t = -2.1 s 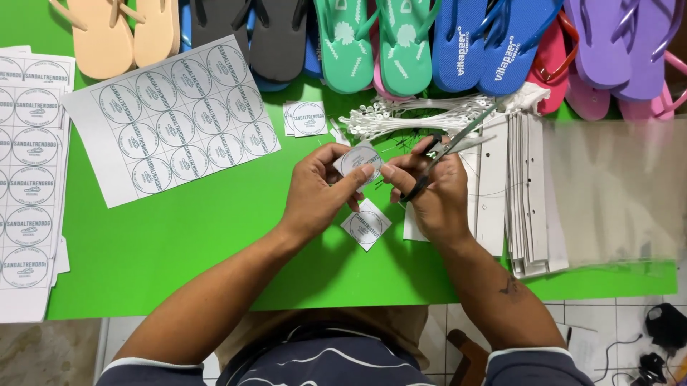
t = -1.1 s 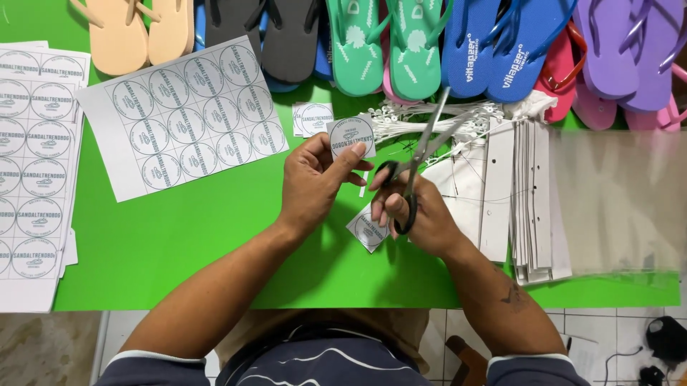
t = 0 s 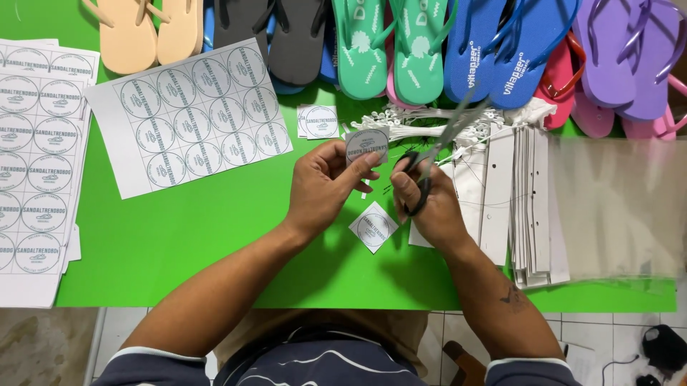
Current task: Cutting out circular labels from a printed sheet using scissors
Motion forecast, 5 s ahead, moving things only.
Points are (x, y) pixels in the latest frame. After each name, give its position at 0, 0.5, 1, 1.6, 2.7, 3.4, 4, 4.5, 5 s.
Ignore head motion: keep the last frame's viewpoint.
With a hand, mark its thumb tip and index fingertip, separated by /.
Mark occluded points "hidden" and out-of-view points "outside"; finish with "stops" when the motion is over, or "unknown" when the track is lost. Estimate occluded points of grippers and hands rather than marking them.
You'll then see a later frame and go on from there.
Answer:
black-handled scissors: (434, 152) (456, 157) (456, 158) (465, 151) (462, 151) (459, 151) (461, 150) (470, 143) (473, 143)
square paper label with round logo: (367, 147) (366, 156) (324, 120) (327, 127) (327, 127) (319, 113) (317, 119) stops
square paper label with round logo: (374, 227) (374, 227) (374, 227) (374, 227) (374, 227) (374, 227) (374, 227) (376, 227) (391, 194)
left hand: (378, 154)/(370, 159) (365, 149)/(358, 156) (315, 102)/(306, 116) (368, 189)/(360, 182) (337, 129)/(302, 95) (331, 125)/(319, 100) (310, 112)/(307, 103) (379, 237)/(375, 204) (395, 203)/(394, 158)
right hand: (394, 172)/(389, 176) (398, 163)/(421, 149) (398, 164)/(422, 151) (409, 152)/(431, 143) (408, 155)/(428, 143) (403, 156)/(425, 144) (410, 152)/(428, 144) (420, 147)/(430, 141) (422, 144)/(430, 140)

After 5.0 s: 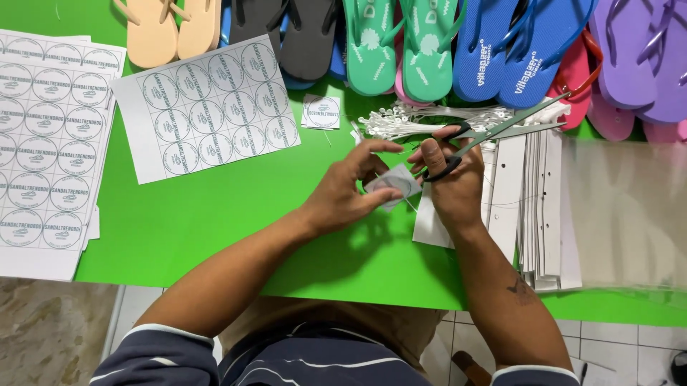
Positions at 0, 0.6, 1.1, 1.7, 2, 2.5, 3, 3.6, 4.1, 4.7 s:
black-handled scissors: (479, 138) (464, 139) (480, 140) (458, 143) (451, 140) (449, 143) (477, 141) (469, 143) (409, 154) (380, 175)
square paper label with round logo: (394, 187) (384, 160) (393, 154) (392, 160) (391, 155) (386, 153) (392, 167) (384, 157) (346, 112) (352, 121)
left hand: (398, 196)/(398, 151) (371, 147)/(374, 131) (369, 145)/(379, 149) (395, 170)/(388, 165) (391, 162)/(385, 165) (389, 159)/(382, 164) (392, 174)/(384, 178) (384, 161)/(379, 166) (347, 120)/(346, 130) (349, 129)/(349, 138)
right hand: (427, 138)/(436, 135) (406, 155)/(428, 140) (417, 149)/(442, 137) (408, 155)/(431, 141) (406, 156)/(431, 141) (413, 151)/(433, 137) (443, 144)/(436, 135) (448, 153)/(413, 153) (398, 180)/(378, 199) (369, 208)/(366, 221)

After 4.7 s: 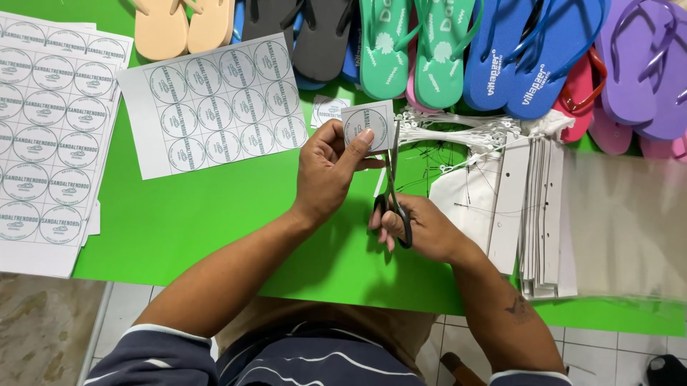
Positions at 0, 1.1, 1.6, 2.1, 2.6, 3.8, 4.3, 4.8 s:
square paper label with round logo: (368, 127) (371, 133) (371, 133) (370, 132) (368, 131) (359, 137) stops

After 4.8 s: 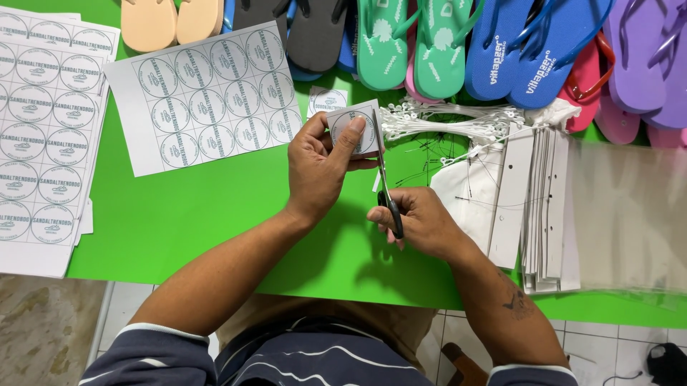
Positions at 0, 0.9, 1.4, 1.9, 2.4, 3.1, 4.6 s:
black-handled scissors: (383, 174) (381, 176) (381, 175) (382, 175) (422, 153) (473, 151) (388, 180)
square paper label with round logo: (354, 129) (351, 137) (352, 137) (354, 139) (354, 140) (386, 164) (364, 125)
left hand: (358, 118)/(355, 129) (359, 121)/(355, 134) (360, 121)/(355, 133) (362, 126)/(358, 135) (365, 121)/(362, 133) (397, 171)/(391, 166) (375, 127)/(369, 135)
right hand: (366, 210)/(382, 229) (365, 212)/(378, 229) (365, 211)/(380, 229) (365, 210)/(379, 228) (395, 177)/(393, 203) (407, 164)/(440, 153) (373, 214)/(372, 223)

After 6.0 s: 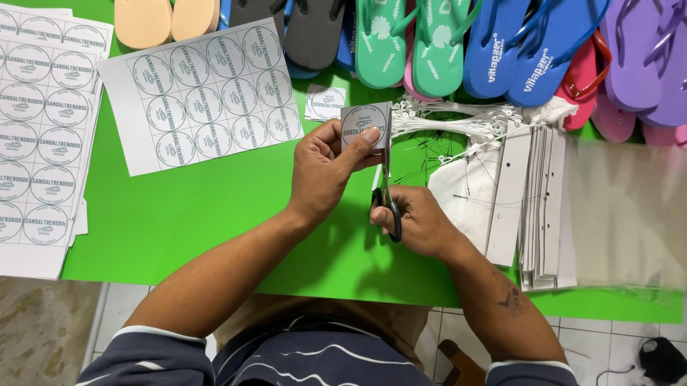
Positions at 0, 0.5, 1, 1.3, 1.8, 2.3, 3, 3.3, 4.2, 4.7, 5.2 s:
black-handled scissors: (386, 175) (386, 174) (386, 174) (385, 173) (380, 174) (379, 174) (381, 174) (386, 172) (471, 156) (498, 152) (499, 154)
square paper label with round logo: (365, 127) (364, 127) (363, 127) (363, 126) (355, 130) (352, 132) (356, 136) (357, 138) (384, 169) (391, 153) (392, 154)
left hand: (377, 126)/(368, 140) (374, 128)/(367, 140) (374, 128)/(367, 139) (374, 127)/(366, 139) (370, 119)/(367, 125) (366, 117)/(361, 132) (368, 123)/(360, 137) (368, 125)/(361, 138) (397, 182)/(383, 128) (393, 156)/(387, 162) (395, 157)/(386, 164)
right hand: (368, 209)/(376, 223) (368, 208)/(376, 224) (367, 208)/(375, 224) (366, 207)/(376, 224) (363, 209)/(376, 225) (361, 211)/(375, 226) (362, 210)/(376, 225) (365, 207)/(378, 222) (403, 165)/(435, 153) (435, 149)/(448, 147) (435, 150)/(449, 145)

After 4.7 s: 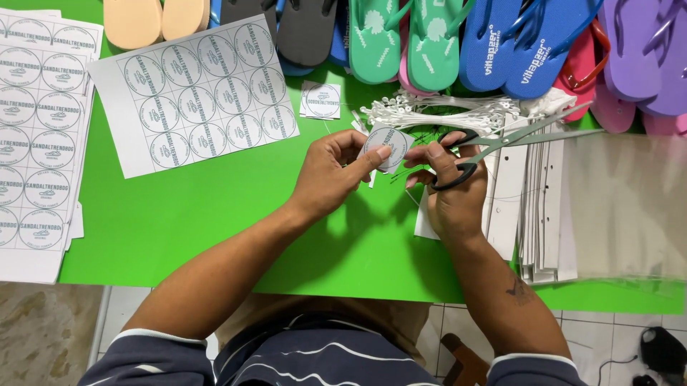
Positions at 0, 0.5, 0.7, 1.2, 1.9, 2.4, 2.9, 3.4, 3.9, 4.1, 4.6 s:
black-handled scissors: (495, 146) (496, 148) (492, 150) (485, 154) (478, 164) (389, 175) stops
square paper label with round logo: (386, 149) (387, 150) (389, 151) (387, 154) (387, 144) (362, 120) stops
left hand: (388, 152)/(382, 158) (390, 153)/(381, 160) (392, 155)/(383, 162) (392, 157)/(381, 163) (393, 152)/(382, 157) (366, 131)/(355, 138) stops
right hand: (431, 144)/(444, 142) (431, 145)/(445, 140) (421, 150)/(442, 141) (413, 155)/(439, 143) (407, 164)/(427, 153) (376, 203)/(369, 213) (371, 209)/(370, 221) (372, 209)/(373, 222) (372, 209)/(375, 223) (370, 209)/(376, 225) (366, 206)/(374, 226)

